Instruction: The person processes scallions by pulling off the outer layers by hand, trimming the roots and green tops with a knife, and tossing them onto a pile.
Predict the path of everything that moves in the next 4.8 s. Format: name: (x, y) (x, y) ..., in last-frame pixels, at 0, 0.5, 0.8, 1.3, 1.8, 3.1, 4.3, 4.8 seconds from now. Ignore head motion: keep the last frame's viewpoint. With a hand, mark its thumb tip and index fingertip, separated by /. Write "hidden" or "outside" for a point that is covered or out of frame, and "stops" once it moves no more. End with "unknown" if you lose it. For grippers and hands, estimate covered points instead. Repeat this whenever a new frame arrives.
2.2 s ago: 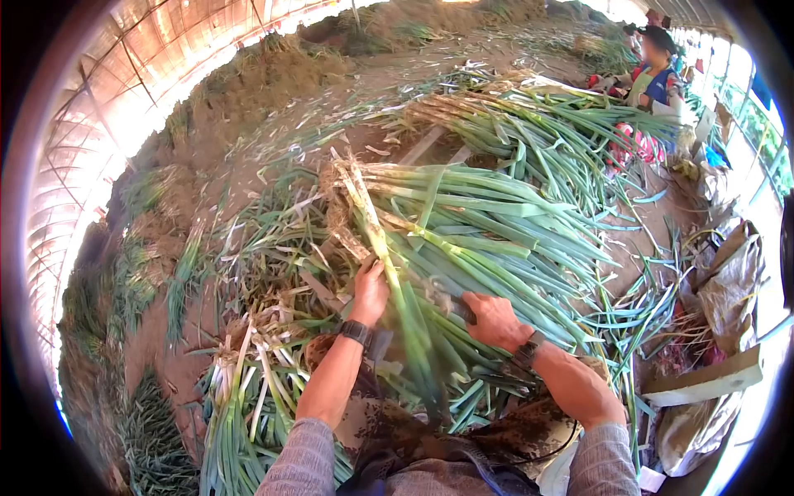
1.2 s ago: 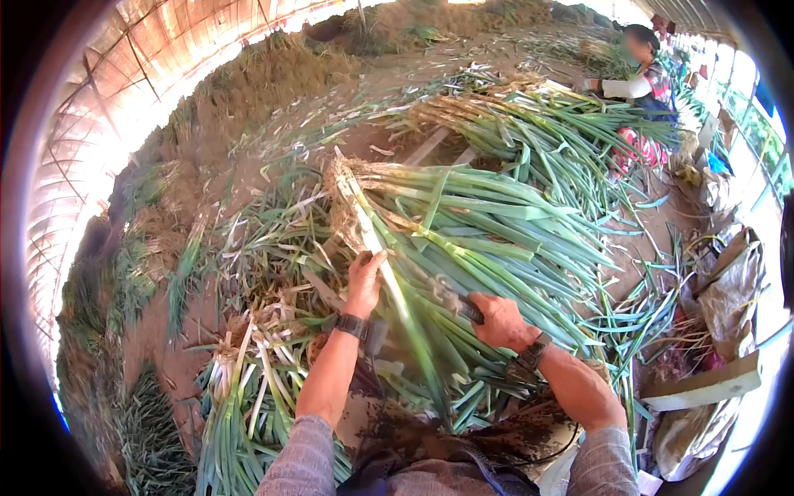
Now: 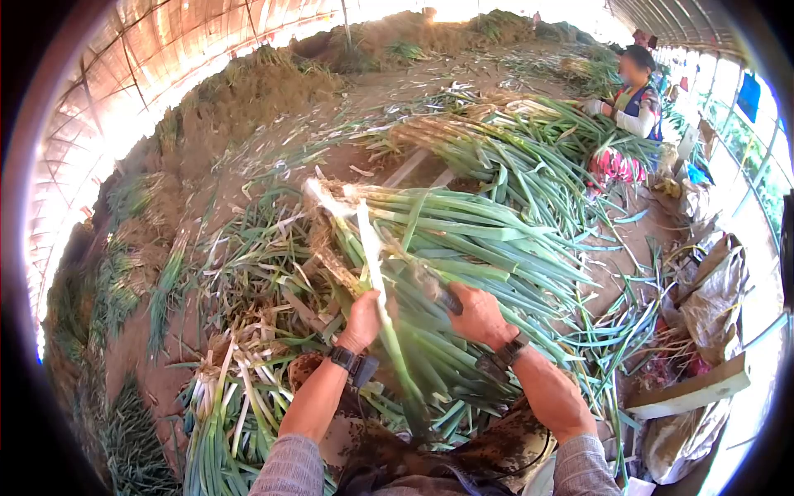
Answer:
black-handled knife: (439, 293) (434, 330) (430, 317) (439, 299) (445, 308) (427, 320) (440, 321) (400, 312)
scallion: (386, 322) (364, 320) (367, 320) (373, 314) (368, 327) hidden hidden hidden
scallion: hidden hidden hidden hidden hidden (380, 308) (396, 326) (402, 336)
left hand: (373, 286)/(387, 289) (340, 262)/(348, 263) (338, 261)/(361, 269) (359, 264)/(374, 287) (336, 259)/(362, 275) (372, 287)/(362, 298) (382, 309)/(385, 311) (380, 327)/(390, 325)
right hand: (453, 305)/(447, 288) (456, 338)/(448, 324) (451, 330)/(441, 311) (455, 314)/(450, 293) (461, 322)/(453, 302) (441, 331)/(439, 316) (458, 331)/(456, 319) (420, 321)/(416, 310)

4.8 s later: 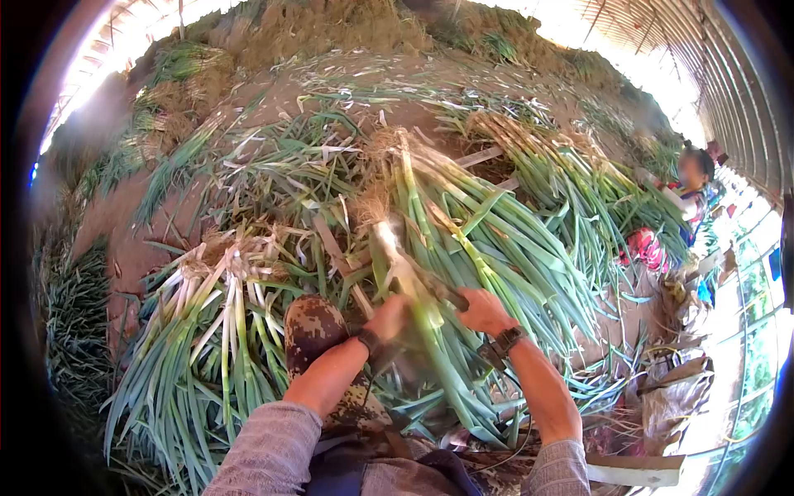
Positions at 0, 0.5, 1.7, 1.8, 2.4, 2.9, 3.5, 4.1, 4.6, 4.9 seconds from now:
black-handled knife: (443, 291) (460, 334) (507, 273) (477, 300) (455, 298) (444, 297) (456, 298) (455, 296) (457, 294) (453, 303)
scallion: (423, 312) (394, 300) (408, 334) (408, 332) (406, 325) (402, 326) (404, 328) (401, 327) (401, 326) (394, 320)
left hand: (407, 296)/(415, 297) (381, 260)/(386, 263) (399, 268)/(416, 290) (396, 262)/(413, 285) (381, 246)/(404, 283) (379, 244)/(402, 282) (393, 257)/(406, 273) (393, 256)/(397, 269) (396, 255)/(398, 269) (380, 235)/(388, 250)
right hand: (460, 308)/(457, 296) (475, 346)/(472, 335) (506, 289)/(512, 274) (489, 313)/(490, 294) (465, 316)/(467, 291) (456, 310)/(457, 288) (466, 316)/(470, 292) (467, 317)/(469, 290) (467, 314)/(470, 287) (467, 322)/(467, 298)

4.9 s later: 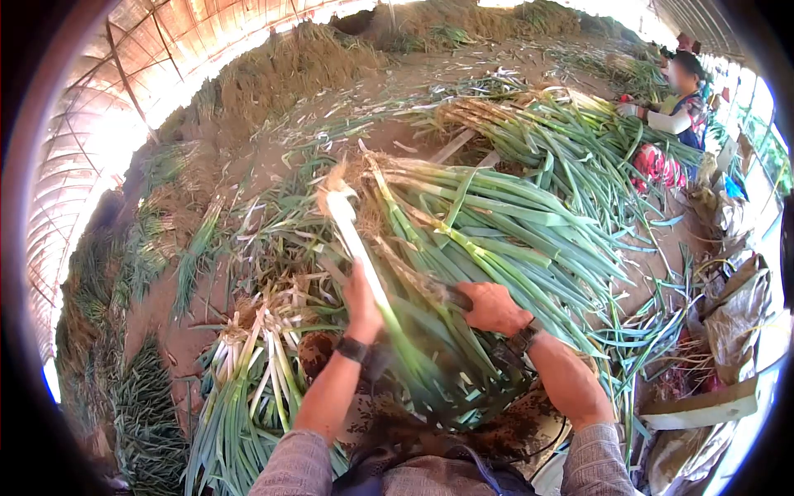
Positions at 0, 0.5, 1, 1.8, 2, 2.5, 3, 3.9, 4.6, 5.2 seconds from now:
black-handled knife: (445, 294) (463, 310) (437, 327) (447, 325) (447, 323) (454, 325) (457, 325) (471, 304) (467, 278) (467, 283)
scallion: (393, 326) (207, 238) (195, 287) (276, 366) hidden hidden hidden hidden hidden hidden
scallion: (416, 283) (416, 283) (416, 283) (416, 283) (416, 283) (416, 283) (400, 298) (414, 276) (443, 306) (444, 314)
left hand: (357, 255)/(371, 265) (151, 144)/(175, 152) (157, 200)/(172, 217) (274, 287)/(281, 281) (490, 394)/(522, 372) (398, 433)/(425, 425) (392, 280)/(385, 279) (384, 231)/(400, 229) (436, 266)/(438, 268) (430, 270)/(433, 268)
right hand: (465, 308)/(458, 285) (492, 319)/(486, 312) (463, 331)/(458, 324) (467, 336)/(463, 325) (458, 333)/(455, 317) (470, 337)/(470, 324) (462, 332)/(466, 322) (481, 311)/(478, 297) (478, 293)/(476, 271) (479, 297)/(478, 274)

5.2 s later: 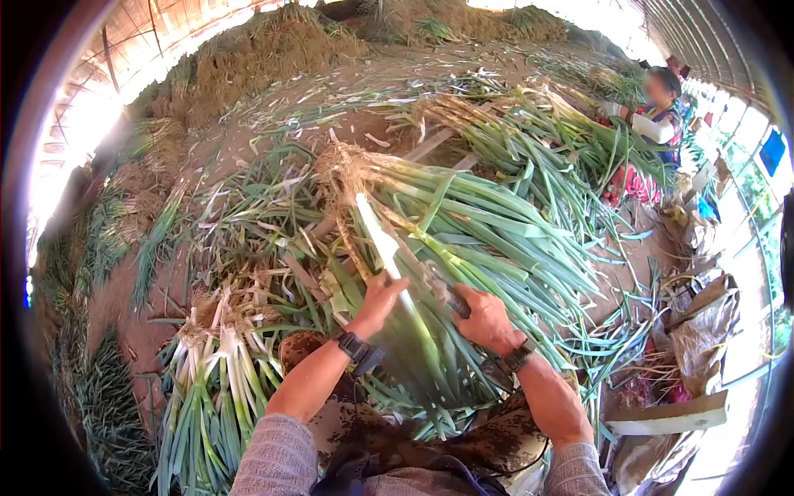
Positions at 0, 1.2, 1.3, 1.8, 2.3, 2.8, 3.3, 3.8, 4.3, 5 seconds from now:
black-handled knife: (444, 294) (435, 292) (434, 291) (439, 306) (437, 315) (429, 312) (437, 328) (437, 316) (428, 330) (445, 330)
scallion: (418, 325) (413, 326) (412, 325) (408, 333) (165, 236) (238, 407) hidden hidden hidden hidden
scallion: hidden hidden hidden hidden hidden (373, 295) (369, 291) (341, 284) (365, 296) (376, 284)
left hand: (404, 278)/(407, 275) (386, 270)/(402, 276) (387, 271)/(402, 278) (375, 270)/(387, 277) (96, 148)/(113, 150) (242, 266)/(243, 271) (354, 275)/(355, 271) (334, 239)/(333, 238) (346, 247)/(361, 245) (368, 250)/(368, 244)
right hand: (456, 310)/(456, 286) (449, 310)/(445, 287) (447, 303)/(444, 280) (457, 321)/(453, 307) (463, 328)/(457, 320) (450, 331)/(450, 319) (459, 343)/(456, 334) (459, 333)/(454, 314) (451, 342)/(446, 319) (470, 341)/(463, 329)

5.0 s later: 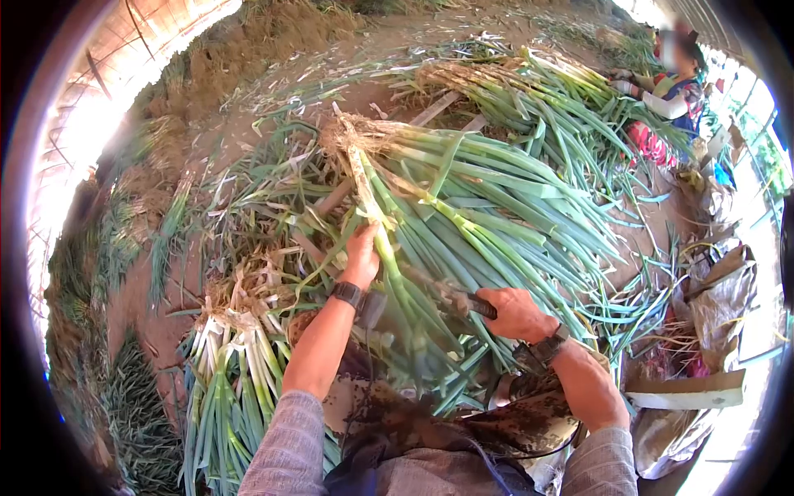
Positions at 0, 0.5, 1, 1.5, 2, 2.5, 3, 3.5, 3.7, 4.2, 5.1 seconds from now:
black-handled knife: (462, 299) (466, 315) (467, 296) (478, 301) (475, 272) (464, 281) (463, 264) (465, 253) (461, 254) (460, 256) (455, 258)
scallion: (387, 254) (395, 260) (429, 292) (431, 290) (427, 270) (415, 274) (412, 288) (408, 294) (411, 294) (415, 294) (412, 285)
left hand: (377, 219)/(377, 213) (383, 216)/(384, 213) (413, 246)/(419, 252) (423, 260)/(414, 263) (419, 227)/(420, 227) (388, 217)/(402, 218) (370, 206)/(398, 223) (374, 208)/(397, 232) (378, 208)/(398, 232) (371, 211)/(395, 222) (366, 212)/(384, 216)
right hand: (488, 310)/(480, 298) (489, 328)/(485, 313) (492, 311)/(489, 297) (501, 317)/(498, 303) (490, 292)/(489, 275) (485, 295)/(480, 275) (480, 276)/(477, 252) (476, 269)/(473, 245) (476, 273)/(473, 251) (477, 273)/(473, 250) (470, 271)/(467, 249)

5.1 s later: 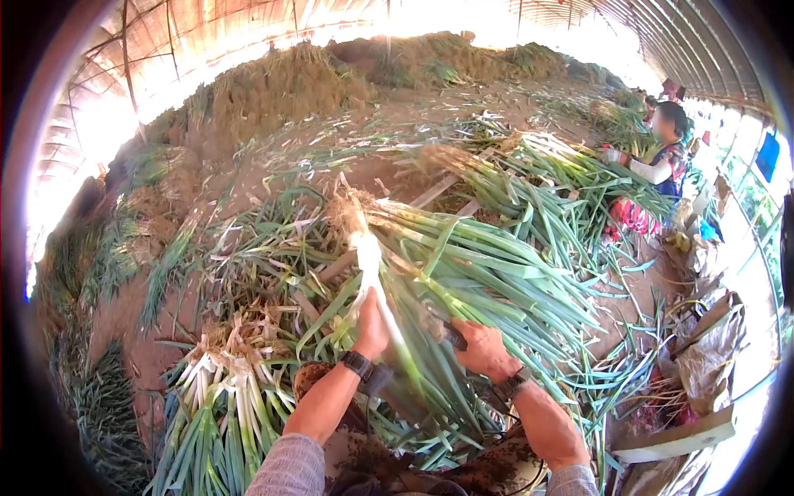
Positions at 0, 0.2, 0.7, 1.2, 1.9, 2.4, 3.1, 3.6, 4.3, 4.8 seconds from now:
black-handled knife: (443, 330) (441, 331) (448, 339) (482, 342) (477, 330) (485, 326) (473, 367) (457, 359) (459, 361) (460, 365)
scallion: (403, 351) (398, 355) (389, 371) (253, 289) (232, 405) stops
scallion: (443, 294) (443, 294) (443, 294) (443, 294) (443, 294) (437, 289) (429, 349) (427, 354) (459, 380) (447, 380)
left hand: (367, 284)/(382, 289) (369, 284)/(387, 295) (369, 287)/(388, 315) (239, 178)/(257, 207) (355, 277)/(356, 282) (418, 269)/(412, 273) (417, 334)/(421, 335) (412, 338)/(427, 343) (451, 374)/(462, 377) (402, 332)/(409, 337)
right hand: (455, 341)/(454, 322) (454, 345)/(452, 325) (461, 348)/(456, 328) (496, 358)/(493, 342) (484, 345)/(488, 332) (493, 344)/(494, 333) (489, 379)/(489, 366) (473, 369)/(471, 355) stops

